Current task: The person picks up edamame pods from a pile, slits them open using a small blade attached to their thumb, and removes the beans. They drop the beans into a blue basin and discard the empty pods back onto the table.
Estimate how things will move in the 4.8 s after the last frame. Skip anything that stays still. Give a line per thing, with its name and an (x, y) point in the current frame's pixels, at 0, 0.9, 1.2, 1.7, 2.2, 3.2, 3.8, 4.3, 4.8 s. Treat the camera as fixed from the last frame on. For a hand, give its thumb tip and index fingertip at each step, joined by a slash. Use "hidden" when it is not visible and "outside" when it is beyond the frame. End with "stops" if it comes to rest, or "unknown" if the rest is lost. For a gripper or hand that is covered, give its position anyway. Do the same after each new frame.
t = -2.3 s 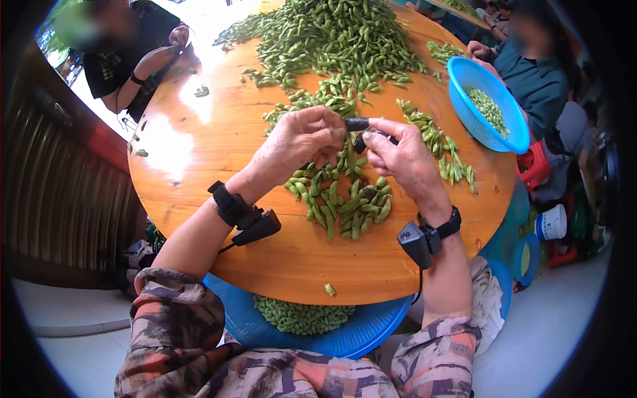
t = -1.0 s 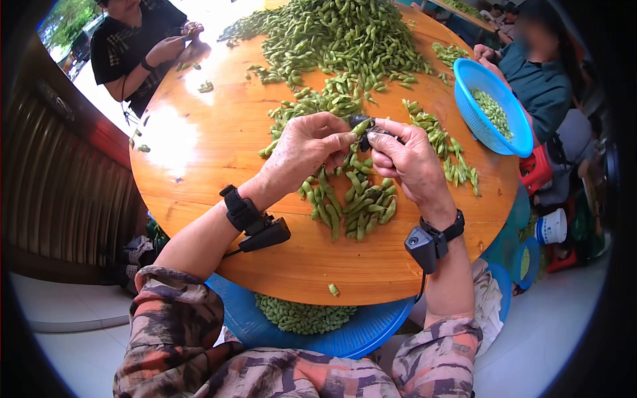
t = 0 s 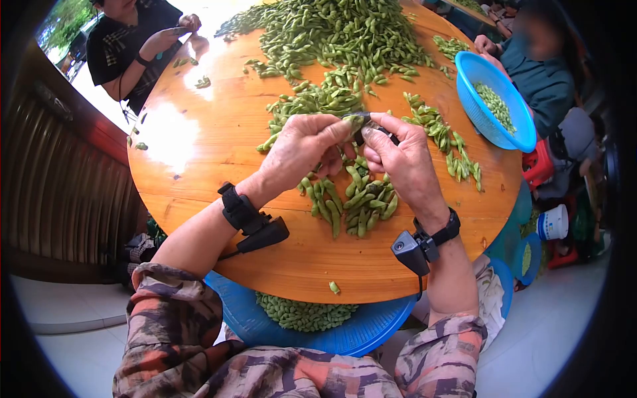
small black-handled blade: (379, 129) (379, 123) (420, 111) (413, 112) (386, 139) (388, 125) (380, 127) (364, 134) (383, 118)
green edamame pod: (354, 123) (357, 125) (417, 103) hidden hidden hidden hidden hidden hidden
green edamame pod: hidden hidden hidden hidden hidden (365, 122) (362, 117) (348, 111) (363, 121)
left hand: (349, 126)/(346, 149) (342, 134)/(355, 136) (369, 247)/(370, 253) (341, 124)/(354, 119) (333, 97)/(338, 103) (353, 115)/(354, 124) (349, 114)/(353, 140) (344, 147)/(340, 140) (340, 132)/(359, 129)
right hand: (365, 130)/(352, 124) (379, 128)/(373, 115) (423, 121)/(422, 111) (414, 121)/(412, 106) (379, 139)/(369, 141) (382, 123)/(372, 120) (370, 127)/(357, 129) (363, 136)/(358, 123) (381, 125)/(376, 114)

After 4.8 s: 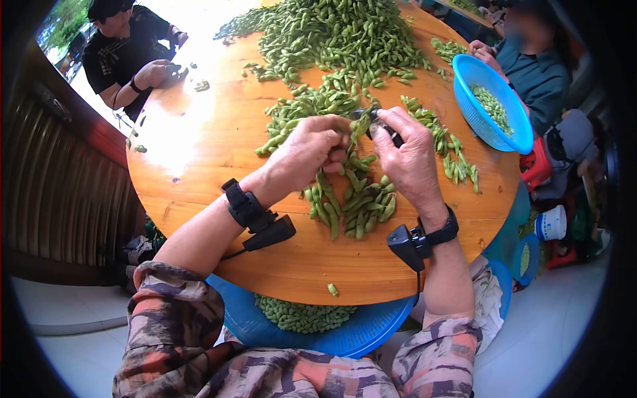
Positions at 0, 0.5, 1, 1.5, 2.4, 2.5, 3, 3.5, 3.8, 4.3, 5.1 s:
small black-handled blade: (380, 122) (385, 121) (393, 128) (373, 130) (379, 129) (379, 129) (378, 131) (371, 131) (375, 126) (403, 118) (380, 127)
green edamame pod: hidden hidden (352, 131) (358, 130) (362, 127) (357, 128) (355, 131) (350, 133) (353, 131) (387, 129) hidden
left hand: (338, 135)/(356, 133) (361, 138)/(357, 138) (342, 122)/(332, 126) (351, 140)/(350, 140) (360, 131)/(353, 139) (360, 132)/(351, 145) (351, 125)/(354, 138) (346, 130)/(343, 135) (343, 132)/(348, 134) (360, 128)/(360, 138) (356, 134)/(354, 143)
right hand: (378, 129)/(373, 118) (381, 128)/(377, 119) (386, 132)/(378, 130) (371, 130)/(358, 132) (371, 130)/(358, 127) (368, 131)/(357, 132) (364, 133)/(356, 134) (362, 138)/(360, 130) (368, 133)/(364, 125) (405, 122)/(393, 121) (375, 132)/(363, 131)

